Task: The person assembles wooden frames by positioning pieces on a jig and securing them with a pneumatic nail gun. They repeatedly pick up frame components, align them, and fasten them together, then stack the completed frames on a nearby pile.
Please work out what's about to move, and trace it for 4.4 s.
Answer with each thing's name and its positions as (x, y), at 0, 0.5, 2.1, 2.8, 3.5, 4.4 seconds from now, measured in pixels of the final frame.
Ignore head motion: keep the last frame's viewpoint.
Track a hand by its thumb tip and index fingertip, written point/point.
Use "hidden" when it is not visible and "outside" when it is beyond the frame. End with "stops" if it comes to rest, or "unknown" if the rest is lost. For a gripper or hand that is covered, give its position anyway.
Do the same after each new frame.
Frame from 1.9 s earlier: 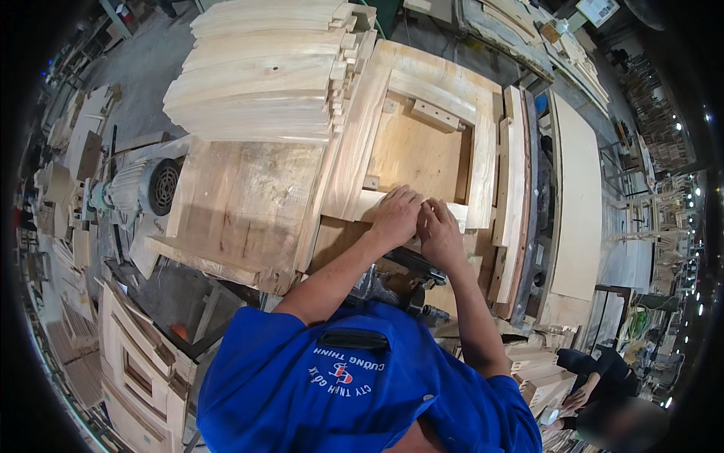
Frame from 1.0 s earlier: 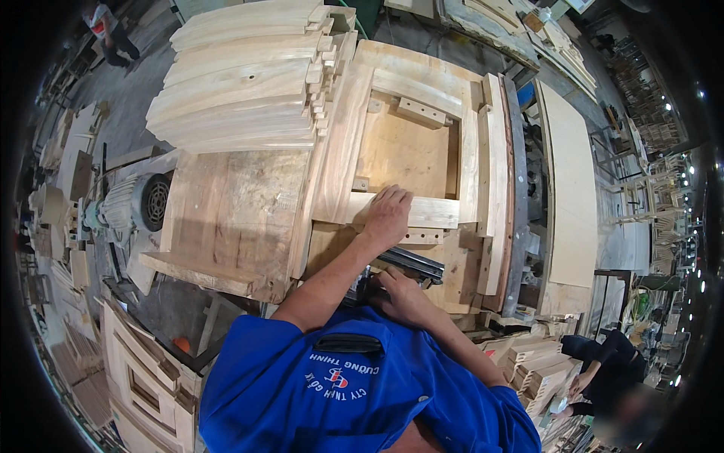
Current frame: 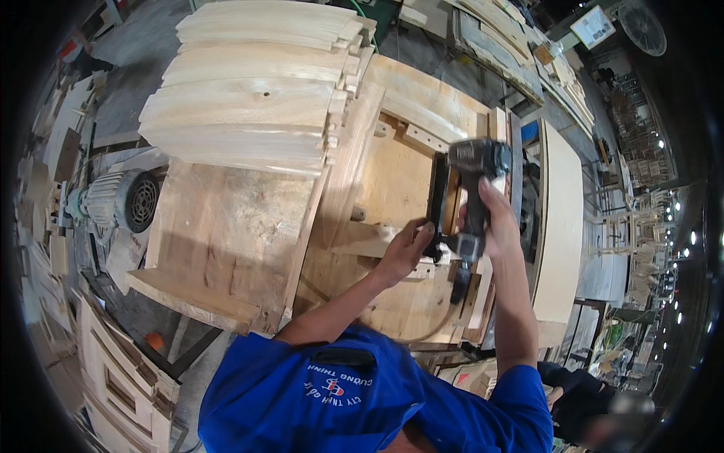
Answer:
black pneumatic nail gun: (466, 198) (407, 112) (380, 297) (378, 311) stops
light wooden frame: (398, 176) (398, 176) (398, 176) (405, 175) (409, 174) (464, 190)
left hand: (428, 227)/(431, 230) (391, 139)/(396, 145) (356, 291)/(353, 281) (225, 275)/(217, 262) (256, 263)/(240, 250) (249, 276)/(245, 265)
right hand: (483, 181)/(471, 187) (418, 77)/(401, 97) (358, 322)/(357, 304) (444, 220)/(469, 202) (435, 193)/(466, 173) (443, 222)/(455, 196)

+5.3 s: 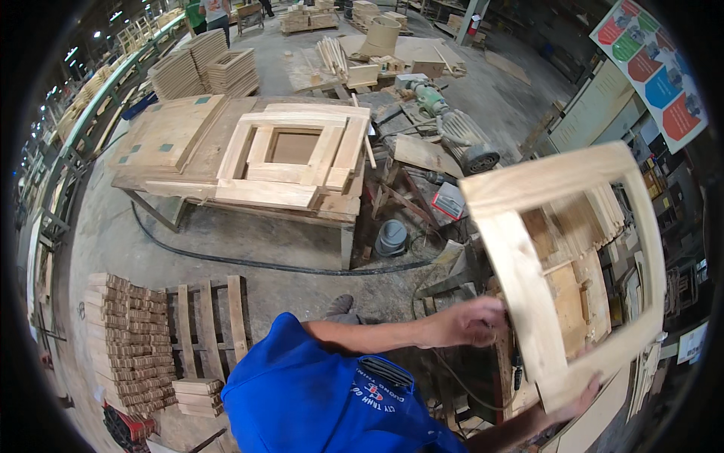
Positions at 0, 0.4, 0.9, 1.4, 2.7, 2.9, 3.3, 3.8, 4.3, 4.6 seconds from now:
light wooden frame: (571, 272) (390, 162) (327, 139) (308, 137) (309, 142) (307, 143) (303, 143) (309, 134) (373, 87) (442, 118)
left hand: (491, 333)/(504, 308) (329, 190)/(335, 181) (279, 132)/(281, 137) (268, 126)/(264, 134) (273, 145)/(256, 136) (272, 146)/(255, 136) (273, 145)/(253, 138) (270, 133)/(256, 128) (263, 81)/(259, 76) (291, 162)/(291, 153)
right hand: (600, 379)/(593, 353) (448, 248)/(442, 230) (356, 194)/(362, 186) (326, 175)/(331, 171) (363, 166)/(362, 170) (362, 168)/(361, 171) (360, 167)/(359, 171) (368, 140)/(366, 146) (446, 82)/(417, 82) (507, 148)/(485, 140)

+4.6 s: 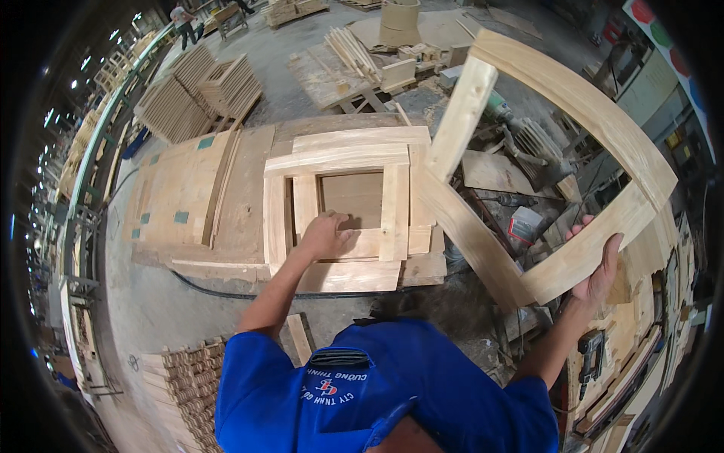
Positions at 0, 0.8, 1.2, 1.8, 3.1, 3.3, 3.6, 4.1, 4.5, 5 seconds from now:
light wooden frame: (543, 170) (576, 216) (564, 196) (550, 189) (533, 150) (537, 156) (515, 154) (513, 155) (520, 157) (520, 157)
light wooden frame: (337, 215) (336, 213) (295, 165) (287, 202) (222, 197) (217, 188) (204, 206) (210, 204) (217, 201) (217, 201)
left hand: (352, 228)/(346, 212) (336, 173)/(344, 149) (235, 127)/(221, 103) (257, 232)/(236, 247) (221, 225)/(227, 224) (214, 212)/(219, 213) (204, 237)/(204, 244) (217, 213)/(216, 222) (245, 240)/(239, 247) (307, 267)/(295, 254)
right hand: (621, 236)/(597, 215) (627, 285)/(614, 269) (626, 256)/(609, 239) (609, 232)/(589, 221) (577, 187)/(561, 176) (574, 199)/(560, 191) (536, 191)/(525, 195) (534, 207)/(524, 216) (419, 202)/(446, 192) (413, 195)/(440, 178)

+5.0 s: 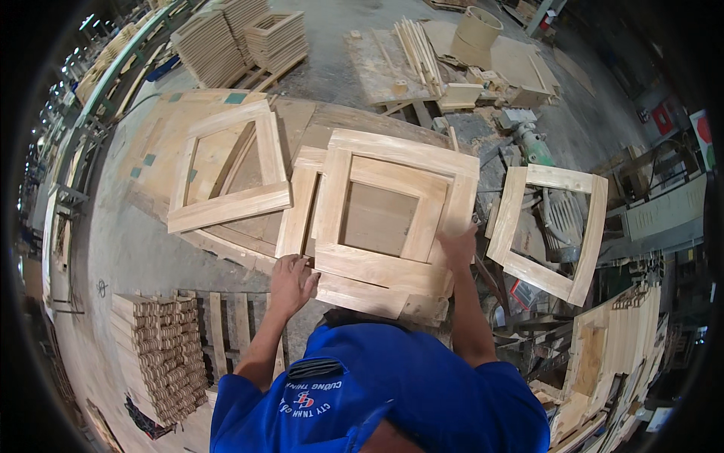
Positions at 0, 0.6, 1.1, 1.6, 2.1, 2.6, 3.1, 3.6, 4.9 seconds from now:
light wooden frame: (228, 168) (234, 166) (215, 162) (208, 157) stops
light wooden frame: (396, 211) (473, 217) (514, 258) (525, 295) (535, 307) (588, 331) (601, 350) (588, 315) (557, 289)
light wooden frame: (353, 232) (353, 232) (353, 232) (358, 226) (405, 145) (379, 191) (364, 210) (370, 185) (375, 179)
left hand: (312, 274)/(302, 257) (240, 208)/(246, 187) (230, 195)/(232, 167) (375, 188)/(384, 161) (346, 96)/(371, 47) (352, 221)/(349, 218) (353, 271)/(373, 243) (365, 259)/(387, 217) (373, 249)/(389, 208)
right hand: (438, 232)/(470, 223) (510, 281)/(530, 271) (510, 334)/(519, 331) (504, 368)/(511, 367) (505, 377)/(510, 374) (544, 379)/(544, 375) (552, 380)/(552, 368) (545, 371)/(548, 367) (536, 357)/(542, 352)

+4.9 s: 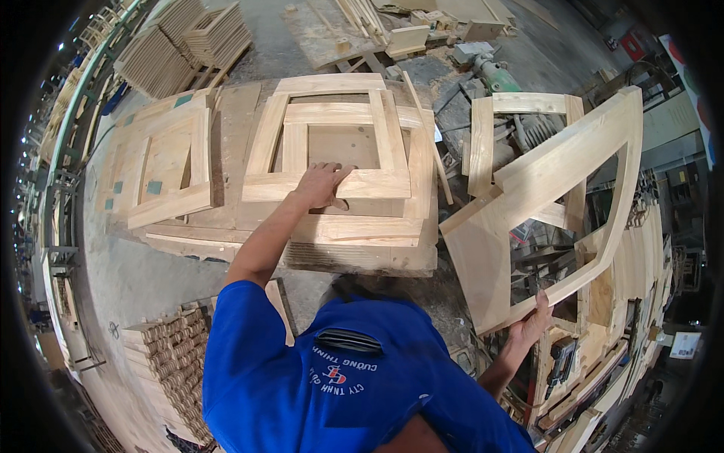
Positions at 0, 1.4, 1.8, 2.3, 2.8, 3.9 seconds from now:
light wooden frame: (549, 215) (483, 158) (440, 147) (400, 134) (379, 86) (361, 168)
left hand: (346, 211)/(353, 166) (335, 211)/(340, 169) (330, 204)/(334, 172) (292, 146)/(300, 149) (271, 115)/(266, 119) (311, 172)/(288, 174)
right hand: (542, 292)/(547, 286) (520, 246)/(533, 241) (491, 218)/(509, 208) (450, 180)/(471, 173) (447, 135)/(485, 117) (413, 175)/(433, 164)

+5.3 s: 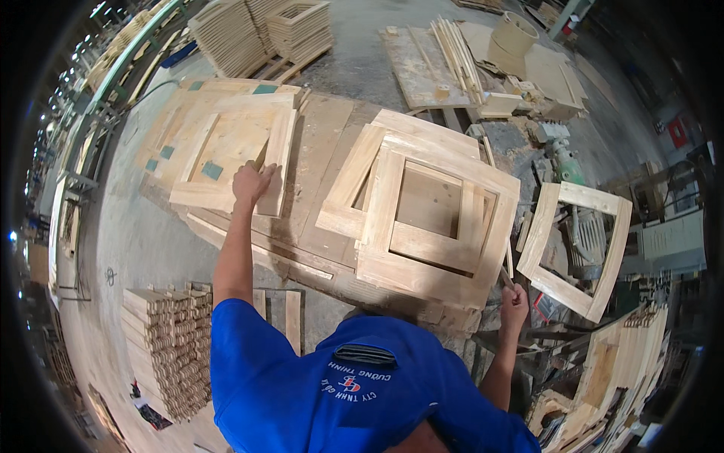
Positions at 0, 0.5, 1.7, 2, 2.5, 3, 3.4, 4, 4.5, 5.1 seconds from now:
light wooden frame: (234, 153) (231, 146) (449, 190) (431, 197) (433, 196) (434, 199) (427, 193) (425, 190) (428, 194) (483, 215)
left hand: (276, 161)/(253, 162) (284, 153)/(262, 152) (358, 169)/(331, 156) (352, 182)/(330, 171) (353, 182)/(334, 174) (353, 180)/(334, 174) (356, 180)/(334, 173) (358, 180)/(335, 170) (358, 179)/(325, 160) (455, 251)/(458, 237)
right hand: (504, 285)/(512, 280) (505, 293)/(510, 286) (491, 220)/(485, 218) (463, 225)/(479, 226) (468, 223)/(480, 223) (467, 221)/(478, 224) (466, 221)/(478, 226) (468, 220)/(480, 224) (523, 289)/(519, 286) (607, 262)/(610, 273)

